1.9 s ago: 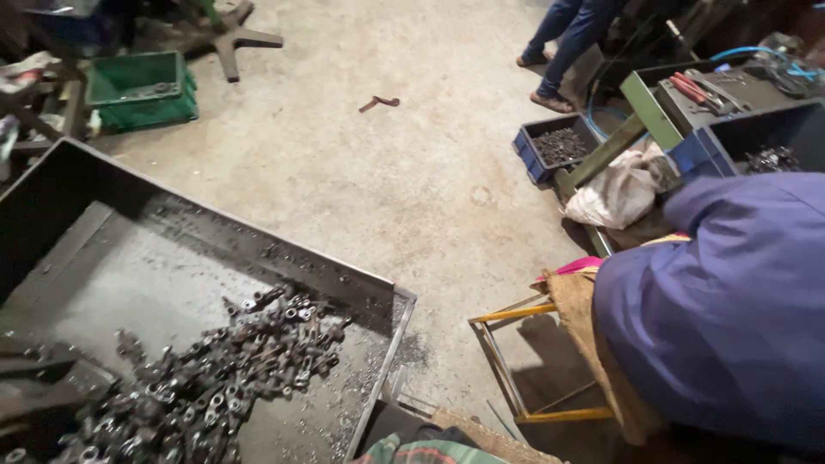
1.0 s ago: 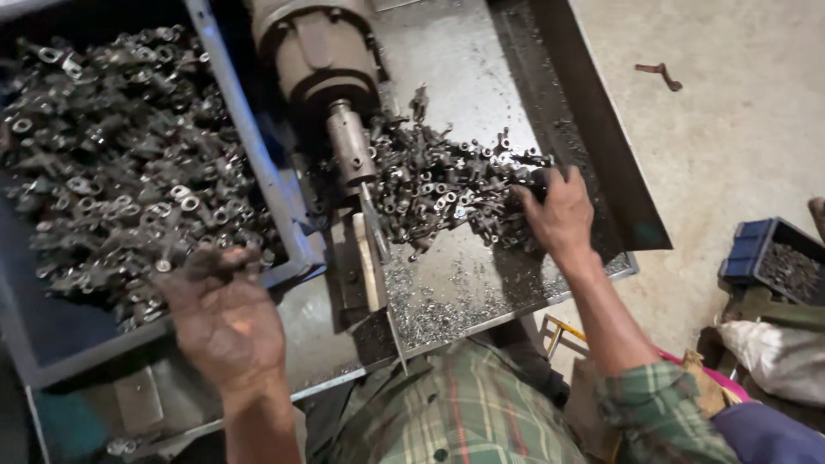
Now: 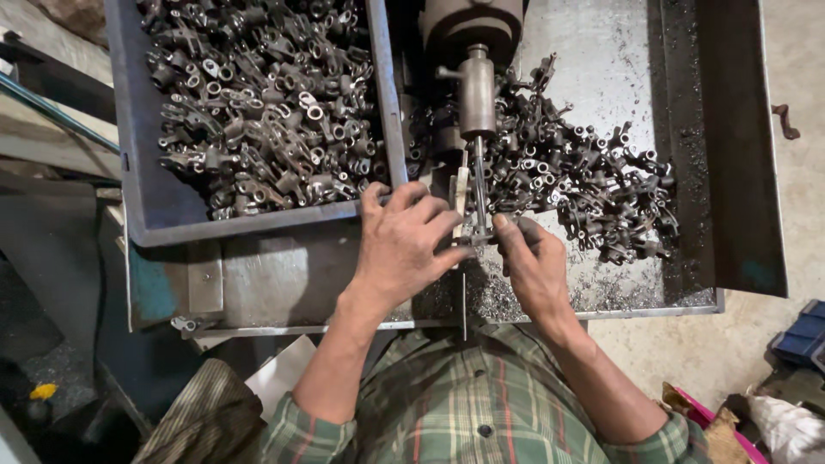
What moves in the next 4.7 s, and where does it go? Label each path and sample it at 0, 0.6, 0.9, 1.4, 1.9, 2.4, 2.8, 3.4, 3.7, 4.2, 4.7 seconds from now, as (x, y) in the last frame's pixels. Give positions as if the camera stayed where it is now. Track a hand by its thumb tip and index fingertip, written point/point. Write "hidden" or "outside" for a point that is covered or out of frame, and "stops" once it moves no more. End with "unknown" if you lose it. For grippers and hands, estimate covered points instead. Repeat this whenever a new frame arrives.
small metal rocker arm: (478, 240) (479, 237) (478, 224) (482, 218) (474, 206) (421, 183) hidden hidden hidden hidden hidden
small metal rocker arm: hidden hidden hidden hidden hidden (516, 214) (505, 217) (474, 225) (473, 220) (479, 217) (466, 209)
left hand: (466, 255)/(455, 219) (467, 248)/(459, 217) (467, 242)/(462, 212) (463, 227)/(466, 214) (464, 213)/(461, 201) (408, 205)/(409, 193) (471, 250)/(452, 186) (464, 238)/(459, 213) (464, 229)/(460, 213) (464, 223)/(464, 208) (453, 220)/(452, 200)
right hand: (502, 220)/(495, 243) (501, 214)/(510, 241) (498, 203)/(495, 245) (500, 187)/(480, 217) (494, 171)/(467, 194) (512, 211)/(513, 203) (520, 221)/(519, 205) (494, 231)/(491, 219) (493, 223)/(493, 209) (485, 209)/(492, 201) (471, 215)/(478, 193)

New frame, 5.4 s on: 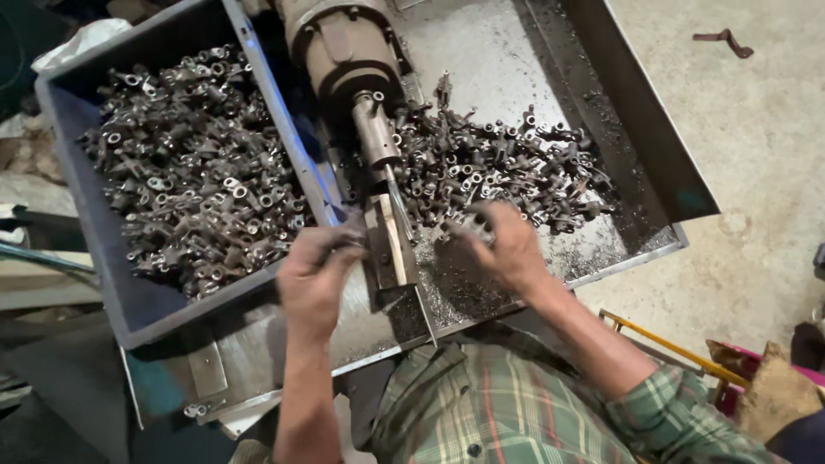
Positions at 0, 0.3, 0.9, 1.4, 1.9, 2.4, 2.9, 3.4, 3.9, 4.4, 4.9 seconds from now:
small metal rocker arm: hidden (498, 177) (421, 235) (414, 221) (416, 224) (423, 254) hidden hidden hidden hidden hidden
small metal rocker arm: hidden hidden hidden hidden hidden hidden (488, 185) (429, 249) (425, 244) (425, 232) (419, 211)
left hand: (359, 248)/(352, 234) (347, 234)/(332, 214) (410, 248)/(406, 236) (400, 239)/(402, 228) (399, 233)/(403, 222) (404, 257)/(403, 251) (317, 230)/(312, 210) (424, 268)/(400, 234) (417, 263)/(406, 243) (408, 241)/(400, 224) (404, 232)/(401, 220)
right hand: (453, 231)/(465, 208) (482, 182)/(496, 162) (435, 231)/(427, 220) (419, 201)/(424, 238) (415, 183)/(399, 210) (430, 216)/(426, 252) (488, 209)/(484, 199) (448, 245)/(445, 235) (443, 244)/(438, 232) (438, 218)/(435, 217) (425, 180)/(418, 212)

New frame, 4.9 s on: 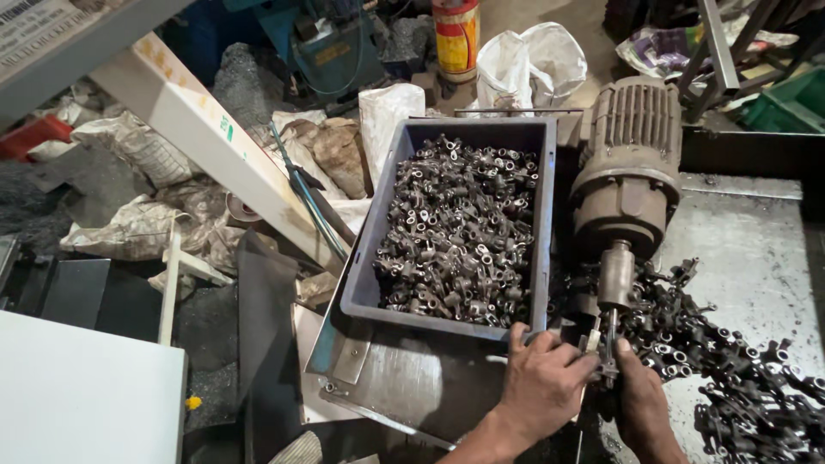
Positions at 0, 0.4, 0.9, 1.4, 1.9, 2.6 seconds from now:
small metal rocker arm: (608, 365) (607, 363) (600, 365) (489, 296) hidden hidden
small metal rocker arm: hidden hidden hidden (638, 403) (602, 405) (607, 404)
left hand: (590, 376)/(595, 363) (585, 367)/(592, 357) (590, 377)/(590, 361) (503, 319)/(514, 311) (581, 406)/(573, 364) (589, 417)/(590, 390)
right hand: (625, 339)/(597, 362) (625, 331)/(596, 347) (619, 343)/(590, 367) (651, 419)/(650, 399) (620, 401)/(619, 392) (628, 410)/(626, 396)

